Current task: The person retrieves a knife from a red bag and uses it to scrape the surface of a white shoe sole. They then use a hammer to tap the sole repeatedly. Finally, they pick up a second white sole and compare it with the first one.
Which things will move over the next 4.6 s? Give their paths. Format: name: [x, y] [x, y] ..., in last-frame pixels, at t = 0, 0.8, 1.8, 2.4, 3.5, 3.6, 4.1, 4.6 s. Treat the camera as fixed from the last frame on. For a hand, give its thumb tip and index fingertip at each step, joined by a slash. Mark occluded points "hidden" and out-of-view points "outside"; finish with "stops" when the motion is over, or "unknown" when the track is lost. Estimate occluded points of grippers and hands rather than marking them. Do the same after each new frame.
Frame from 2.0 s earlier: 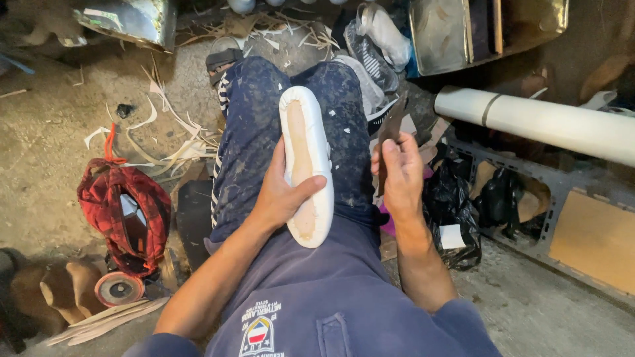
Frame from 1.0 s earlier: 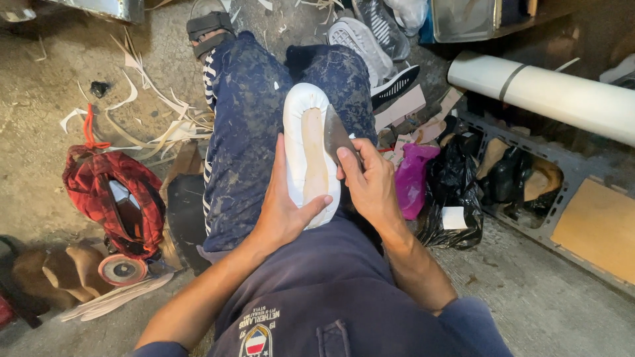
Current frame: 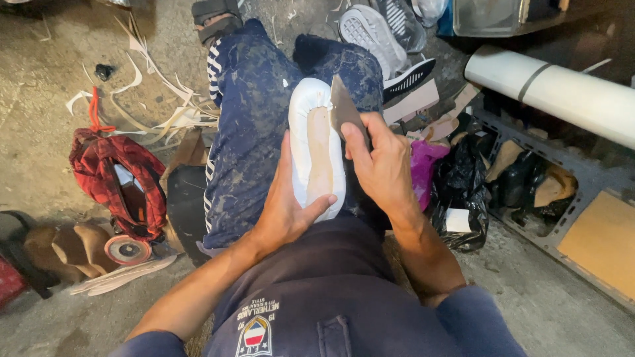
white shoe upper on a last: [317, 149] [313, 152] [319, 149] [328, 163] [325, 156] stops
flat steel knife: [346, 112] [341, 110] [364, 96] [364, 101] [390, 118] [375, 99] [332, 97] [342, 110]
left hand: [335, 197]/[283, 129] [333, 197]/[284, 129] [334, 199]/[289, 129] [329, 113]/[329, 111] [304, 157]/[286, 133] [306, 193]/[284, 167] [333, 202]/[294, 160] [333, 202]/[297, 157]
right hand: [349, 124]/[351, 143] [348, 121]/[359, 134] [373, 110]/[383, 115] [371, 112]/[373, 125] [393, 130]/[400, 137] [386, 109]/[390, 119] [344, 103]/[363, 101] [352, 111]/[370, 107]

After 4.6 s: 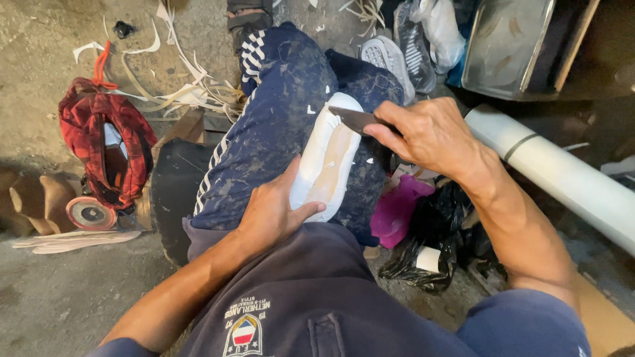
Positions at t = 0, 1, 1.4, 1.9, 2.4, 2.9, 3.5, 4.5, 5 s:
white shoe upper on a last: [326, 158] [330, 164] [328, 152] [330, 170] [338, 163] [336, 158] [338, 160] [339, 159] [310, 133]
flat steel knife: [358, 121] [349, 123] [352, 122] [391, 94] [360, 115] [391, 141] [352, 120] outside outside
left hand: [326, 206]/[300, 156] [319, 209]/[304, 157] [315, 205]/[301, 156] [344, 142]/[324, 113] [339, 132]/[338, 128] [331, 145]/[331, 140] [332, 132]/[334, 130] [363, 154]/[330, 89] [336, 145]/[353, 85]
right hand: [367, 123]/[384, 125] [355, 125]/[385, 111] [359, 128]/[388, 118] [396, 103]/[409, 105] [373, 121]/[388, 120] [406, 143]/[424, 143] [365, 126]/[381, 125] outside outside

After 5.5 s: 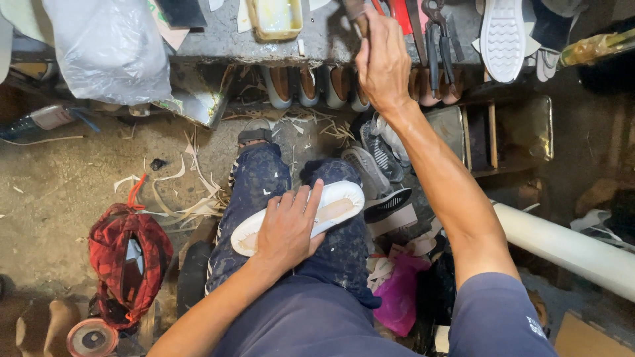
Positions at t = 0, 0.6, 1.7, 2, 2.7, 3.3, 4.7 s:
white shoe upper on a last: [298, 218] [303, 222] [308, 230] [310, 230] [308, 229] [310, 222] [339, 206]
wooden-handled cobbler's hammer: [357, 15] [410, 205] [410, 233] [416, 237] [401, 235] [406, 235] [427, 215]
left hand: [323, 233]/[320, 181] [322, 239]/[329, 190] [323, 243]/[338, 198] [326, 244]/[339, 198] [328, 242]/[339, 194] [330, 242]/[334, 188] [368, 212]/[351, 185]
right hand: [369, 40]/[369, 6] [398, 213]/[392, 215] [395, 233]/[398, 230] [400, 238]/[401, 235] [399, 236]/[400, 235] [408, 242]/[404, 243] [415, 220]/[404, 233]

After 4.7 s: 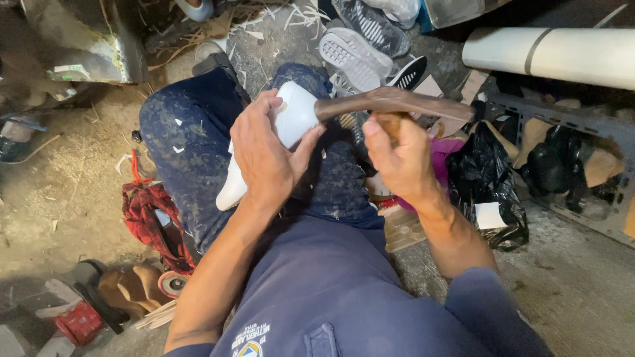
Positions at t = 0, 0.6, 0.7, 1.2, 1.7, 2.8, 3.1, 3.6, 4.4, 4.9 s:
white shoe upper on a last: [273, 134] [212, 187] [209, 200] [190, 209] [192, 204] [242, 184] [251, 152] [254, 156] [273, 165] [271, 167]
wooden-handled cobbler's hammer: [391, 105] [350, 127] [332, 142] [245, 225] [242, 240] [402, 137] [394, 143] [420, 132] [424, 146] [401, 166]
left hand: [318, 127]/[276, 101] [239, 206]/[194, 164] [233, 217]/[184, 183] [214, 217]/[176, 201] [209, 215]/[174, 200] [290, 191]/[265, 142] [301, 170]/[278, 111] [304, 170]/[280, 118] [325, 175]/[318, 134] [343, 161]/[319, 135]
right hand: [373, 119]/[367, 140] [337, 142]/[338, 145] [321, 163]/[322, 162] [247, 228]/[246, 213] [243, 239]/[247, 220] [381, 145]/[374, 155] [373, 151]/[369, 153] [362, 140]/[367, 154] [403, 156]/[392, 171] [375, 169]/[384, 165]

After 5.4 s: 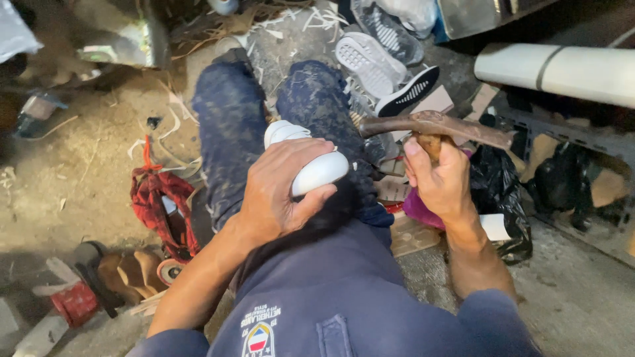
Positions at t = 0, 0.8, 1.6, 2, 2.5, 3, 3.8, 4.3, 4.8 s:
white shoe upper on a last: [306, 161] [248, 179] [215, 180] [231, 176] [248, 194] [210, 272] [412, 183] [383, 159] [255, 171]
wooden-handled cobbler's hammer: [431, 127] [354, 183] outside outside stops
white rubber sole: hidden hidden hidden outside outside [566, 0] [286, 163] [208, 165] [163, 189]
left hand: [337, 191]/[331, 151] [245, 213]/[256, 170] [156, 190]/[193, 155] [184, 155]/[218, 138] [203, 177]/[231, 156] [127, 310]/[171, 248] [290, 187]/[301, 185] [197, 171]/[181, 146] [136, 223]/[115, 117]
right hand: [408, 143]/[407, 171] [325, 188]/[339, 193] outside outside outside outside [380, 240]/[330, 191] [423, 186]/[337, 162] [275, 221]/[287, 160]

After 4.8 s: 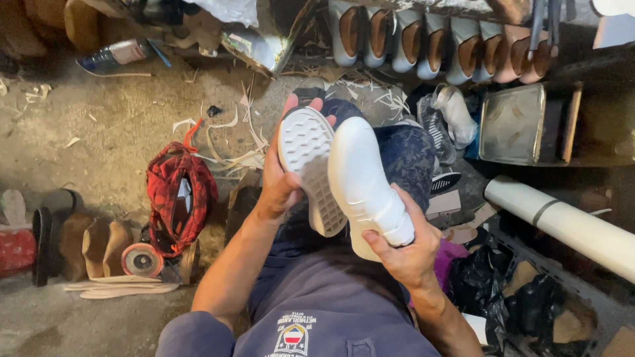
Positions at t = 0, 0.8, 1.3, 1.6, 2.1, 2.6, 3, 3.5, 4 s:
white shoe upper on a last: [367, 188] [340, 194] [344, 204] [349, 214] [372, 209] [408, 149] [381, 145] [395, 139] [401, 129]
white rubber sole: [311, 169] [299, 188] [302, 193] [306, 200] [306, 162] [453, 181] [440, 145] [440, 138] [442, 131]
left hand: [294, 185]/[292, 97] [339, 217]/[314, 124] [340, 215]/[318, 136] [344, 224]/[322, 143] [335, 163]/[332, 114] [357, 152]/[387, 161] [360, 180]/[342, 158] [407, 153]/[381, 113] [415, 146]/[395, 101]
right hand: [367, 236]/[398, 190] [348, 241]/[378, 198] [351, 249]/[384, 209] [355, 257]/[390, 217] [443, 235]/[422, 192] [379, 167]/[406, 146] [409, 180]/[428, 117] [435, 148]/[435, 112] [445, 128]/[450, 103]

